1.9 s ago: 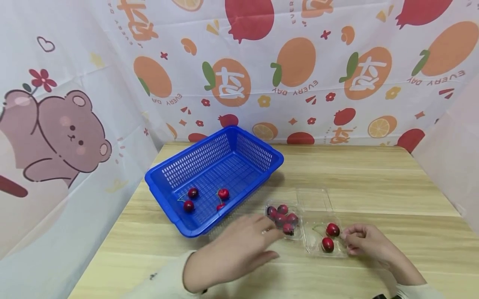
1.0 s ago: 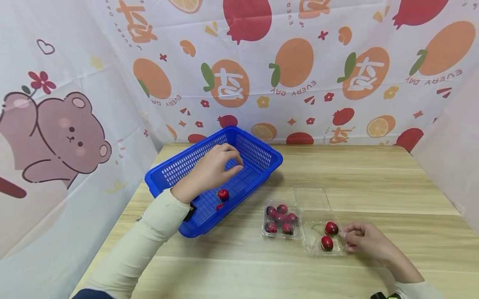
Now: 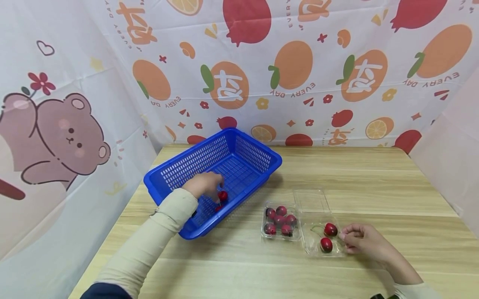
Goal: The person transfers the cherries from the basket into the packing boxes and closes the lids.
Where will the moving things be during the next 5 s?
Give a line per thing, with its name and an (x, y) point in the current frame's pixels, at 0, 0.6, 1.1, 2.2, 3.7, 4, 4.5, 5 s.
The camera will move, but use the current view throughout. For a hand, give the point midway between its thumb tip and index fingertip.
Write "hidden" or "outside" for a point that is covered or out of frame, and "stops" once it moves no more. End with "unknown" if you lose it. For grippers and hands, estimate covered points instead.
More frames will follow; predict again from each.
bright red cherry pair: (222, 201) (218, 203) (219, 192) (230, 183) (290, 231) (300, 238) (314, 242) (314, 244)
left hand: (207, 195) (206, 192) (208, 181) (214, 178) (275, 222) (286, 228) (299, 230) (302, 236)

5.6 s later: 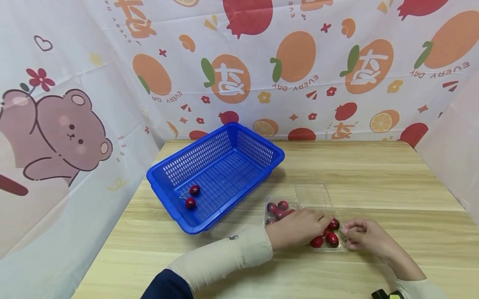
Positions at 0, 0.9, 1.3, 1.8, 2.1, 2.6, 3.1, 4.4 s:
left hand: (312, 224) (321, 258) (320, 258) (321, 258) (324, 263) (295, 268) (258, 237) (208, 171)

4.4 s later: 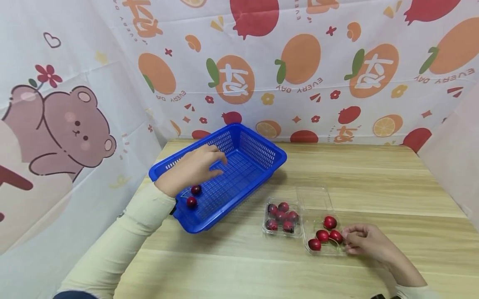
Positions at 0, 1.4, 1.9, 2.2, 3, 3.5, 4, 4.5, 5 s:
dark red cherry pair: (194, 196) hidden hidden hidden hidden (224, 190) (225, 192) (229, 192) (233, 190)
left hand: (211, 171) (187, 195) (186, 201) (207, 187) (189, 198) (215, 183) (212, 194) (209, 197) (214, 191)

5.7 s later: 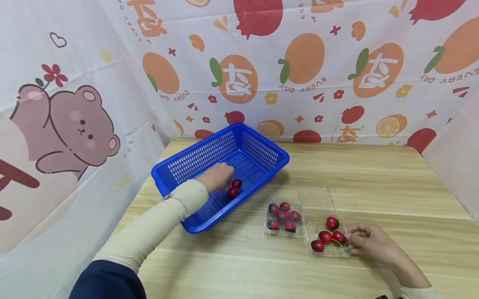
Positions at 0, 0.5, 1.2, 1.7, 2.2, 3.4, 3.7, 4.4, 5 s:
dark red cherry pair: (234, 188) (235, 178) (239, 167) (252, 174) (279, 192) (321, 223) (321, 236) (324, 225) (323, 224)
left hand: (215, 187) (215, 179) (216, 173) (228, 182) (254, 199) (292, 229) (296, 231) (301, 229) (310, 239)

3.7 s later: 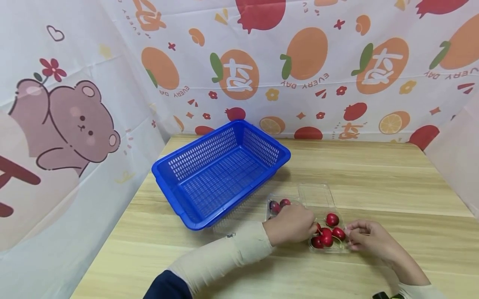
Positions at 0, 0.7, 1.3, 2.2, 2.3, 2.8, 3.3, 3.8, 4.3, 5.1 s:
dark red cherry pair: (322, 234) (325, 223) (325, 222) (321, 217) (321, 217) (322, 216) (318, 219) stops
left hand: (297, 229) (302, 227) (311, 237) (321, 248) (321, 249) (324, 247) (330, 264) (328, 258) (329, 266) (331, 266)

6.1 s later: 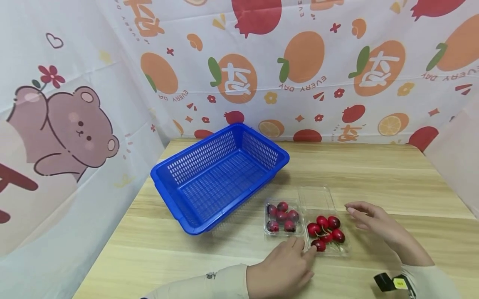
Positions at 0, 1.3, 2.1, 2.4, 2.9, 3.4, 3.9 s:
left hand: (304, 262) (302, 259) (301, 257) (301, 257) (296, 258) (310, 248) (311, 251)
right hand: (338, 208) (329, 180) (338, 201) (330, 216) (323, 227) (320, 232) (320, 233)

